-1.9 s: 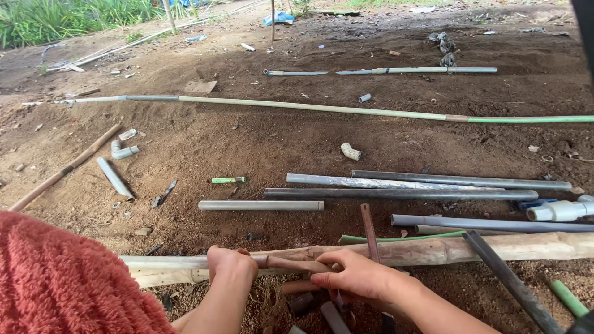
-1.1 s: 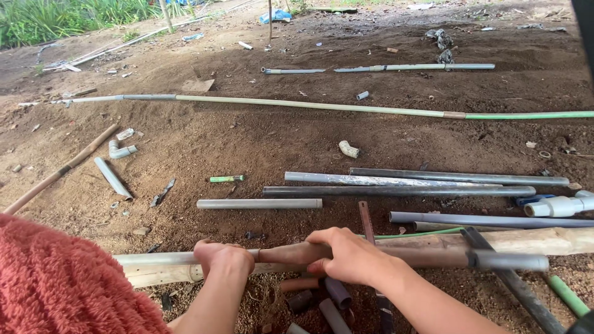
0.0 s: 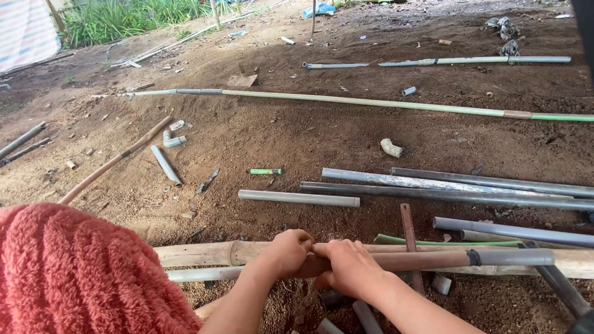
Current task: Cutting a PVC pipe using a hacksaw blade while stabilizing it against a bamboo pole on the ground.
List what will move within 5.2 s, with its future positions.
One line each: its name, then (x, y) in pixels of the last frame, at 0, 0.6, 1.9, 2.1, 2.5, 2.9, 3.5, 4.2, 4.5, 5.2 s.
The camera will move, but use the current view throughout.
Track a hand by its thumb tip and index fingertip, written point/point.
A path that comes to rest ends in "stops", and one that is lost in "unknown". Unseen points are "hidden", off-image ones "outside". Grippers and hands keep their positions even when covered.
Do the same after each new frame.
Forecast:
brown PVC pipe with grey ends: (314, 265) (319, 258) (270, 255) (280, 252) (292, 245) (280, 246) (291, 242) (298, 243) stops
rusty hacksaw blade: (411, 246) (411, 246) (411, 246) (411, 246) (417, 254) (425, 248) (421, 219) (402, 227) (395, 228) (384, 210)
left hand: (309, 244)/(312, 247) (315, 267)/(317, 261) (309, 238)/(309, 234) (389, 276)/(373, 248) (373, 256)/(368, 238) (342, 249)/(346, 238) (370, 247)/(373, 242) (367, 260)/(369, 242) (371, 254)/(369, 240) (370, 261)/(368, 241)
right hand: (319, 286)/(308, 254) (315, 283)/(318, 242) (437, 255)/(432, 259) (434, 269)/(427, 264) (403, 299)/(434, 287) (440, 292)/(444, 288) (426, 255)/(425, 269) (451, 320)/(423, 259) (440, 317)/(416, 263) (439, 278)/(409, 240)

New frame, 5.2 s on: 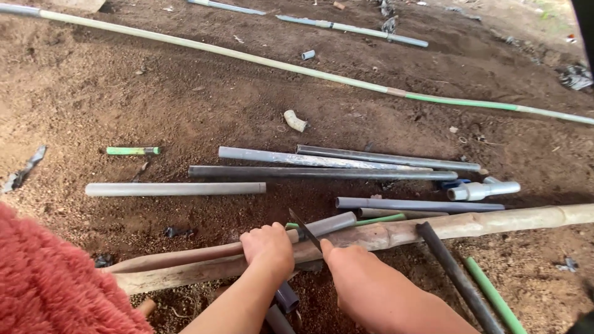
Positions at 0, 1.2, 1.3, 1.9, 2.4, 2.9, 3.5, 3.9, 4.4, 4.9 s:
rusty hacksaw blade: (308, 233) (298, 215) (296, 211) (304, 221) (302, 218) (302, 217) (310, 230) (303, 217) stops
right hand: (359, 288)/(324, 242) (338, 277)/(313, 229) (334, 271)/(310, 224) (343, 284)/(318, 236) (349, 291)/(315, 229) (348, 284)/(319, 228) (359, 300)/(327, 246) (349, 285)/(319, 231) (350, 285)/(320, 230) (344, 275)/(320, 232)

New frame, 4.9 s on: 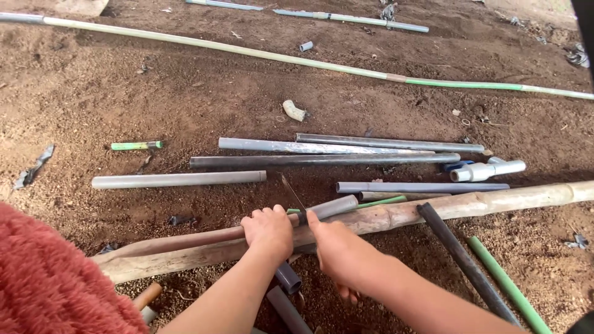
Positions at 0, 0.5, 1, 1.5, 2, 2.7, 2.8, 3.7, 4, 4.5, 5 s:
rusty hacksaw blade: (297, 198) (298, 200) (297, 200) (296, 198) (299, 203) (311, 221) (313, 224) (313, 222) (300, 203) stops
left hand: (284, 240)/(278, 219) (284, 240)/(280, 221) (284, 239)/(279, 222) (286, 240)/(280, 224) (282, 246)/(279, 223) (282, 241)/(279, 224) (284, 242)/(281, 224) (285, 246)/(282, 225) (286, 250)/(283, 226) (288, 255)/(283, 225) (292, 260)/(284, 225)
right hand: (338, 253)/(315, 212) (351, 267)/(315, 214) (341, 266)/(311, 216) (344, 269)/(310, 214) (339, 269)/(314, 219) (364, 302)/(328, 237) (367, 319)/(333, 240) (360, 282)/(331, 238) (315, 218)/(336, 279) (348, 262)/(316, 213) (348, 260)/(315, 215)

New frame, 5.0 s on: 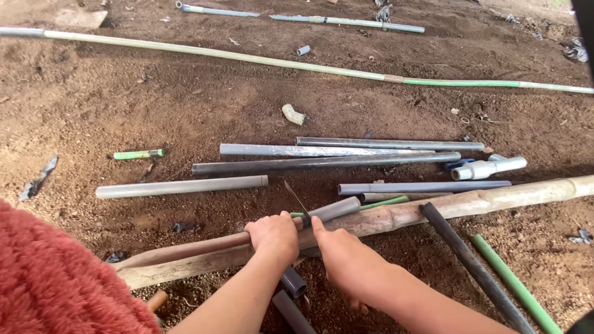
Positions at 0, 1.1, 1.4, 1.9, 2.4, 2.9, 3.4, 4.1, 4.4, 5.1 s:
rusty hacksaw blade: (300, 202) (326, 236) (308, 215) (302, 207) (303, 208) (305, 210) (303, 206) (317, 224) (312, 217) (312, 218)
left hand: (295, 261)/(286, 227) (285, 241)/(284, 224) (287, 249)/(284, 226) (285, 240)/(284, 226) (283, 238)/(285, 226) (284, 241)/(286, 226) (285, 241)/(287, 226) (287, 238)/(287, 226) (288, 240)/(287, 227) (287, 246)/(286, 226)
right hand: (350, 260)/(317, 216) (368, 300)/(364, 281) (352, 286)/(326, 231) (354, 270)/(322, 225) (355, 282)/(323, 226) (354, 282)/(325, 228) (356, 267)/(322, 225) (363, 272)/(336, 242) (363, 284)/(337, 234) (360, 272)/(331, 238)

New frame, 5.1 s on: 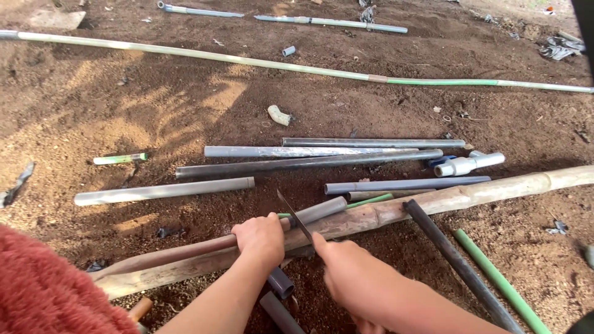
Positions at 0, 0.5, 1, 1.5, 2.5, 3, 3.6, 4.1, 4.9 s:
rusty hacksaw blade: (297, 220) (295, 214) (294, 214) (297, 218) (286, 207) (289, 209) (286, 206) (290, 208) (291, 216)
right hand: (345, 271)/(317, 239) (315, 228)/(339, 290) (313, 241)/(331, 294) (348, 267)/(319, 233) (307, 228)/(322, 278) (330, 261)/(307, 224) (310, 241)/(310, 266) (339, 274)/(310, 229) (308, 231)/(329, 294)

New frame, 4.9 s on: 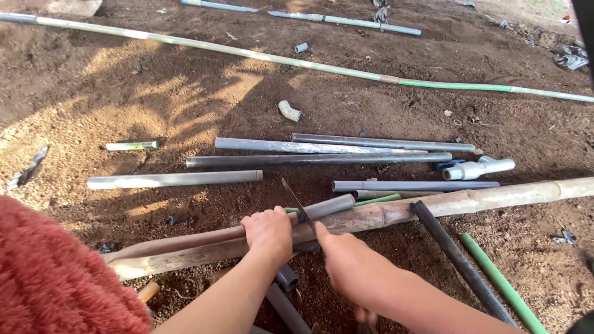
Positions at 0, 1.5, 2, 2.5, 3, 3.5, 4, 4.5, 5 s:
rusty hacksaw blade: (303, 210) (303, 208) (310, 215) (313, 224) (320, 228) (313, 219) (315, 224) (307, 212) (308, 217)
left hand: (282, 247)/(279, 221) (282, 244)/(281, 223) (285, 246)/(280, 221) (280, 243)/(277, 223) (288, 236)/(286, 232) (285, 252)/(280, 232) stops
right hand: (319, 225)/(337, 288) (322, 222)/(343, 282) (328, 230)/(352, 298) (372, 295)/(332, 239) (386, 297)/(342, 242) (369, 295)/(331, 235) (361, 307)/(350, 293) (336, 269)/(331, 270) (355, 286)/(329, 235)

